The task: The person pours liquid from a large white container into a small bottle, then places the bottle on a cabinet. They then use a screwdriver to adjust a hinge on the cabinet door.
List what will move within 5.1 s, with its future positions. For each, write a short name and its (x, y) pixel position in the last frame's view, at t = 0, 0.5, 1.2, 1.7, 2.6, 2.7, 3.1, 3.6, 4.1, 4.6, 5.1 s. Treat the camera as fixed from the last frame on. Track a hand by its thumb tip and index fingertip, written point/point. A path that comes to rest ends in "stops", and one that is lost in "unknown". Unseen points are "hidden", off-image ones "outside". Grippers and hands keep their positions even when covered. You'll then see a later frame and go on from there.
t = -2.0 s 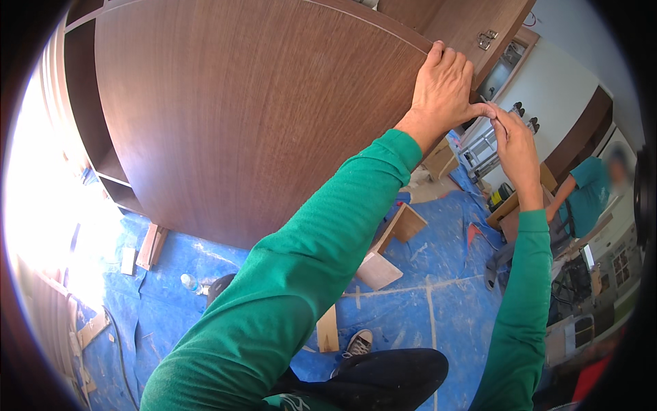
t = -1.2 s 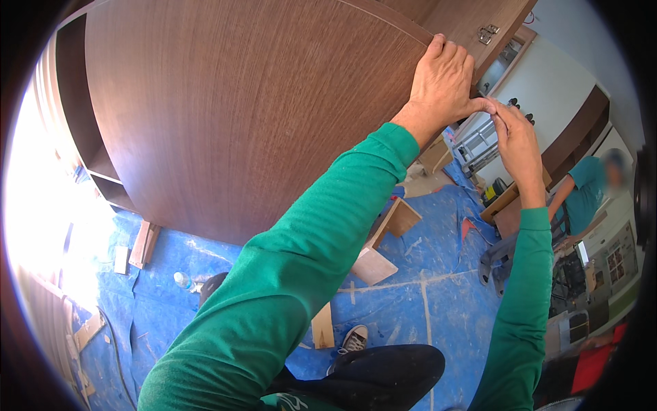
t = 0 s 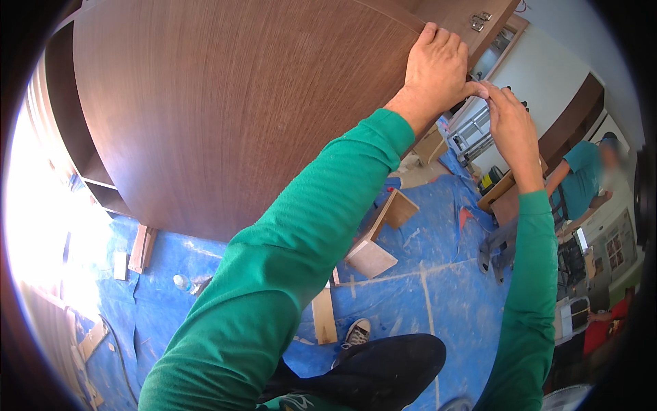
metal chisel with pale handle: (490, 101) (480, 87) (461, 81) (460, 75) (429, 260) (413, 259) (413, 272) (427, 262) (478, 171) (475, 86) (469, 78)
thin brown edge banding strip: (390, 11) (390, 11) (470, 57) (462, 57) hidden hidden hidden hidden (458, 52) (466, 53) (472, 55)
left hand: (486, 95)/(454, 52) (463, 86)/(456, 53) (469, 73)/(458, 56) (456, 64)/(451, 57) (461, 62)/(460, 62) (453, 56)/(452, 51) (446, 52)/(446, 45) (430, 43)/(425, 40) (456, 58)/(445, 46) (461, 62)/(451, 50) (466, 68)/(460, 52)
right hand: (490, 100)/(484, 84) (489, 97)/(481, 82) (466, 95)/(469, 94) (473, 92)/(471, 93) (426, 260)/(420, 255) (413, 261)/(408, 256) (411, 277)/(406, 268) (427, 264)/(417, 254) (483, 185)/(482, 164) (490, 101)/(484, 89) (483, 95)/(479, 86)

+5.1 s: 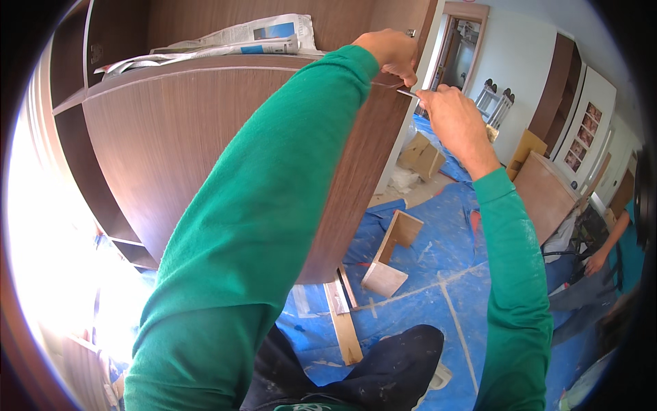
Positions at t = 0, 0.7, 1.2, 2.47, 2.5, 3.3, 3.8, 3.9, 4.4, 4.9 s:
metal chisel with pale handle: (411, 95) (408, 94) (403, 92) (396, 89) (397, 89) (396, 93) (388, 90) (388, 89) (384, 90) (380, 87)
thin brown edge banding strip: (388, 80) (397, 82) (392, 80) (387, 81) (388, 81) (380, 80) (380, 79) (379, 78) (374, 78) (386, 76)
left hand: (406, 86)/(401, 72) (408, 88)/(406, 71) (406, 87)/(404, 70) (407, 69)/(398, 67) (406, 68)/(397, 66) (400, 59)/(389, 58) (400, 56)/(390, 55) (399, 54)/(389, 54) (398, 51)/(390, 50) (405, 61)/(394, 58)
right hand: (426, 105)/(423, 98) (421, 108)/(420, 106) (416, 108)/(416, 107) (412, 106)/(412, 110) (415, 105)/(414, 109) (410, 103)/(406, 96) (406, 104)/(404, 105) (406, 104)/(405, 108) (401, 98)/(395, 93) (397, 98)/(395, 99)

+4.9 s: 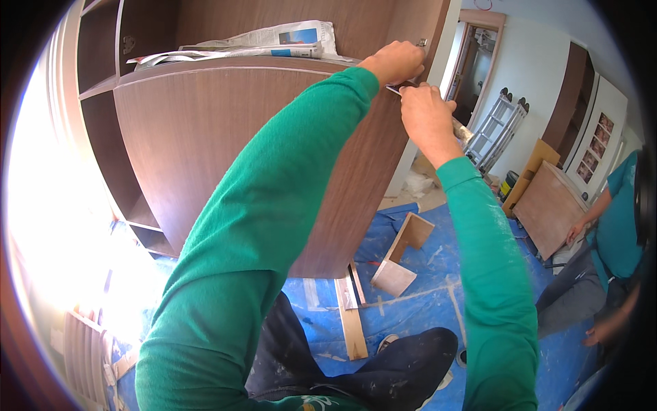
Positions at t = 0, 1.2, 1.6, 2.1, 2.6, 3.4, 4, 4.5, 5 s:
metal chisel with pale handle: (396, 91) (383, 88) (381, 87) (362, 84) (360, 83) (354, 81) (316, 78) (406, 216) (425, 224)
thin brown edge banding strip: (402, 82) (376, 70) (389, 16) (398, 34) (391, 47) (357, 16) outside (271, 8) (239, 13)
left hand: (420, 69)/(410, 65) (400, 53)/(395, 47) (385, 25)/(381, 18) (393, 51)/(388, 43) (371, 62)/(368, 59) (335, 38)/(329, 37) (322, 6)/outside (226, 49)/(222, 43) (205, 46)/(203, 41)
right hand: (411, 102)/(409, 103) (401, 99)/(398, 99) (398, 98)/(393, 96) (375, 87)/(378, 90) (377, 90)/(376, 94) (372, 89)/(369, 88) (331, 87)/(331, 82) (410, 225)/(411, 213) (429, 234)/(427, 224)

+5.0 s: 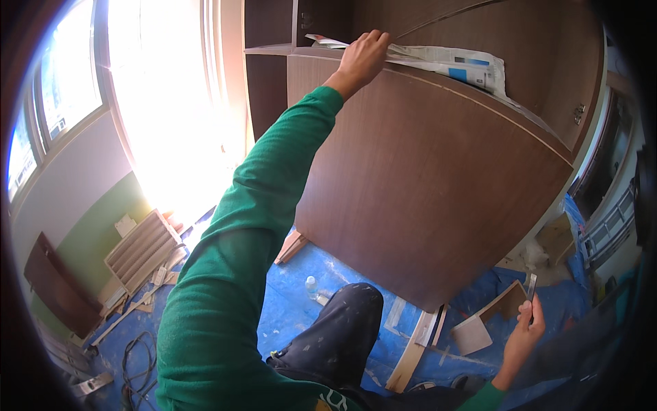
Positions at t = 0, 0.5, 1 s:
thin brown edge banding strip: (421, 27) (370, 43) hidden
left hand: (387, 48)/(386, 43) (363, 15)/(355, 12) (319, 44)/(316, 41)

